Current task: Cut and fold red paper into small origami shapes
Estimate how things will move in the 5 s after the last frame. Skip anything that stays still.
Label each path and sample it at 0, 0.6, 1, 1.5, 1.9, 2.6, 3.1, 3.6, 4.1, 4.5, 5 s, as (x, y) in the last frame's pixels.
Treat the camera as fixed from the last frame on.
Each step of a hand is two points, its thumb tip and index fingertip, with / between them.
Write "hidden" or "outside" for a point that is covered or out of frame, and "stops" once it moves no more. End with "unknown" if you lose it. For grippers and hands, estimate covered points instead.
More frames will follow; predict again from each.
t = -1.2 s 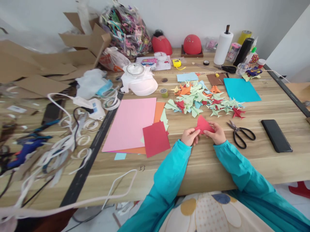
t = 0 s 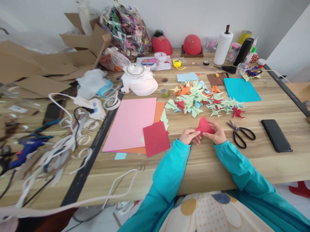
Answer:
small folded red paper: (204, 126) (205, 128) (203, 125) (203, 128) (201, 131) (199, 130) (198, 128) stops
left hand: (202, 131)/(200, 137) (203, 132)/(201, 139) (202, 129)/(200, 137) (203, 136)/(202, 136) (204, 140)/(203, 141) (204, 139)/(204, 139) (205, 136)/(203, 138) stops
right hand: (202, 134)/(206, 122) (202, 135)/(203, 125) (202, 134)/(206, 119) (203, 134)/(205, 121) (204, 137)/(204, 124) (205, 131)/(204, 131) (202, 134)/(204, 135) (201, 134)/(205, 136) (202, 133)/(205, 136) (207, 126)/(205, 133) (203, 131)/(204, 136)

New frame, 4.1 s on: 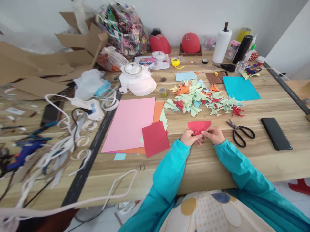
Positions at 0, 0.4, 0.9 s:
right hand: (201, 132)/(204, 135) (206, 125)/(205, 133) (202, 130)/(204, 135)

